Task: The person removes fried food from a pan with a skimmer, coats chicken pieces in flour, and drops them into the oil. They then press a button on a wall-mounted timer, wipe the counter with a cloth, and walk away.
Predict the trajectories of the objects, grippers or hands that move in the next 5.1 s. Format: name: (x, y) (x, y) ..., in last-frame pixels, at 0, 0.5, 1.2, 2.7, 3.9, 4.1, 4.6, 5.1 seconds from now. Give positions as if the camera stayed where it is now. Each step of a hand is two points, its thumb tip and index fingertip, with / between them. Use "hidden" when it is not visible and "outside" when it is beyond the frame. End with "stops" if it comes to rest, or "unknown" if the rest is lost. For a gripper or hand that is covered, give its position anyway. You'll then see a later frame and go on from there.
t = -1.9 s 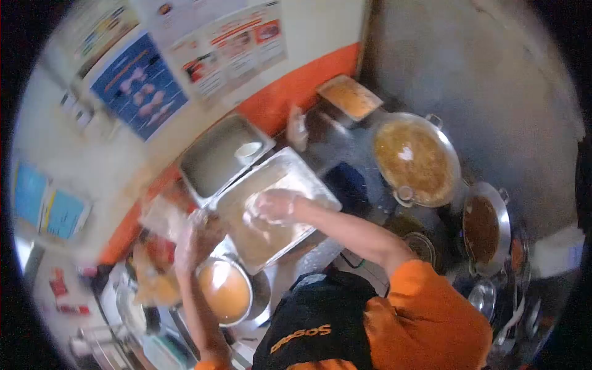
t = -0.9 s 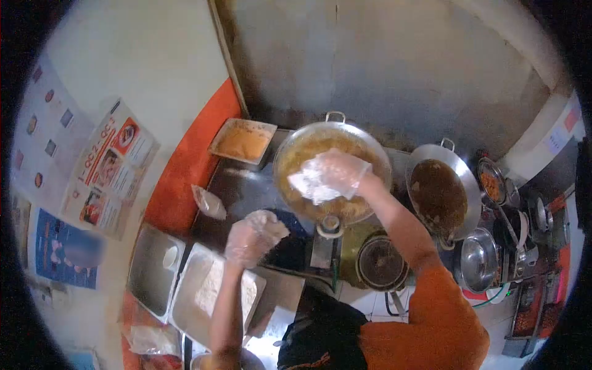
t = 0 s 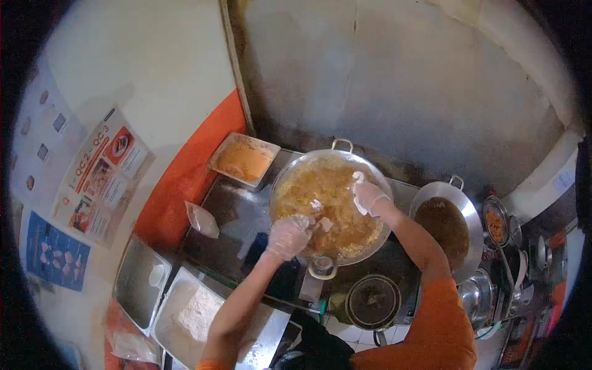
left hand: (309, 231)/(304, 226) (170, 347)/(159, 340) outside unknown
right hand: (359, 196)/(360, 196) (374, 174)/(368, 167) (195, 334)/(191, 327) (203, 338)/(206, 331) (201, 338)/(204, 335) (203, 337)/(206, 334) (207, 332)/(212, 330) (210, 335)/(212, 332)

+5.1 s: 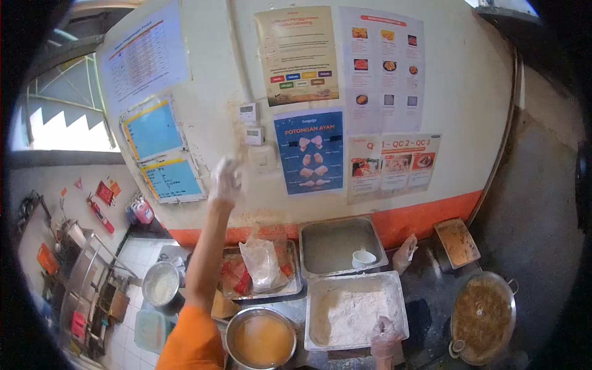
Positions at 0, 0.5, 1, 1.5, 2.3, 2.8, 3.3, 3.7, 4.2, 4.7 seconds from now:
clear plastic gloves: hidden hidden hidden hidden hidden hidden (334, 316) (351, 309) (322, 320) (341, 314)
left hand: (239, 169)/(242, 165) (295, 314)/(295, 305) (310, 338)/(307, 322) (311, 340)/(306, 321) (319, 309)/(321, 303) (350, 314)/(353, 311) (325, 329)/(329, 315) (337, 342)/(328, 305) (309, 316)/(312, 312) (310, 311)/(312, 311)
right hand: (380, 326)/(381, 326) (372, 318)/(368, 311) (335, 315)/(336, 313) (358, 327)/(360, 324) (348, 313)/(347, 313) (359, 312)/(359, 308) (353, 310)/(349, 305) (359, 295)/(358, 293) (315, 322)/(317, 313) (370, 319)/(360, 312)

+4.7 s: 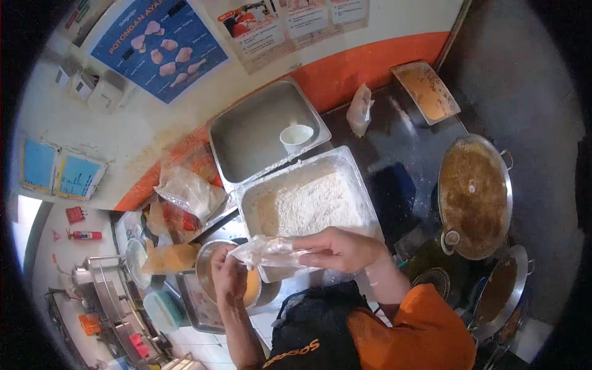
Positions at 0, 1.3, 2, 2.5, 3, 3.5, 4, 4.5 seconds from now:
steel tray of flour: (308, 211) (308, 211) (311, 214) (391, 208) (395, 104) (387, 110) stops
plastic bag of flour: (360, 111) (390, 127) (343, 212) (431, 239) (408, 126) (398, 128) stops
dark blue cloth: (393, 199) (393, 199) (393, 199) (393, 199) (393, 199) (393, 199) (410, 168) (356, 161)
clear plastic gloves: (268, 252) (230, 254) (233, 261) (226, 259) (236, 256) (270, 235) (278, 228) (276, 227)
left hand: (236, 252)/(237, 251) (201, 272)/(205, 251) (202, 274)/(211, 256) (195, 275)/(204, 256) (225, 269)/(214, 254) (246, 231)/(241, 225) (251, 222)/(249, 220) (250, 224)/(252, 223)
right hand: (304, 263)/(290, 251) (420, 110)/(417, 109) (364, 215)/(366, 209) (449, 258)/(450, 246) (415, 138)/(418, 134) (400, 142)/(399, 142) (401, 180)/(416, 178) (360, 167)/(357, 160)

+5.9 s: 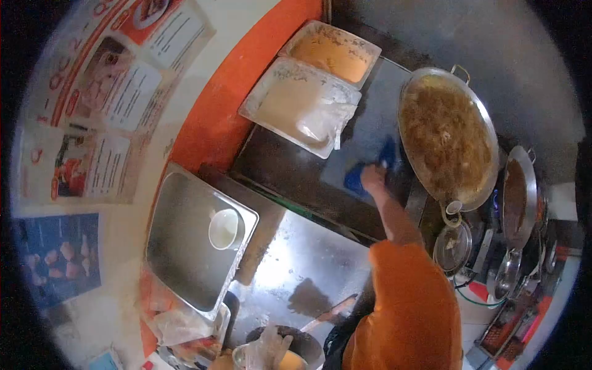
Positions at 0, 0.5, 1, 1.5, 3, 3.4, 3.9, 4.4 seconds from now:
dark blue cloth: (366, 173) (359, 209) (382, 218) (403, 256) (350, 186) hidden hidden hidden
clear plastic gloves: (266, 351) (281, 362) outside outside outside outside outside outside
left hand: (257, 368)/(257, 360) outside/(266, 366) outside outside outside outside outside outside
right hand: (364, 174)/(366, 172) (365, 202)/(368, 195) (406, 224)/(400, 212) (418, 248)/(413, 239) (363, 183)/(359, 169) (331, 252)/(322, 243) outside outside

